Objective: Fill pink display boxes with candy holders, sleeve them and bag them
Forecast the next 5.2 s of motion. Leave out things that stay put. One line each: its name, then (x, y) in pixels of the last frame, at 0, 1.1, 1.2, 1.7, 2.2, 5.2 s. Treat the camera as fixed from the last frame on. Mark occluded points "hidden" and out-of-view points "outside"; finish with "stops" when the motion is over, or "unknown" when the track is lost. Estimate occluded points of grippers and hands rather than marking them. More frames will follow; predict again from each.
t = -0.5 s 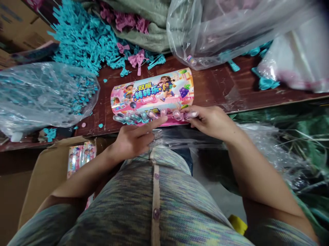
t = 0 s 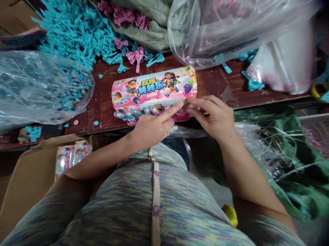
pink printed display box: (154, 94) (154, 94) (154, 94) (154, 94) (154, 94) (155, 101)
clear plastic sleeve bag: (182, 132) (169, 154) (168, 156) (156, 157) (166, 152) (156, 104)

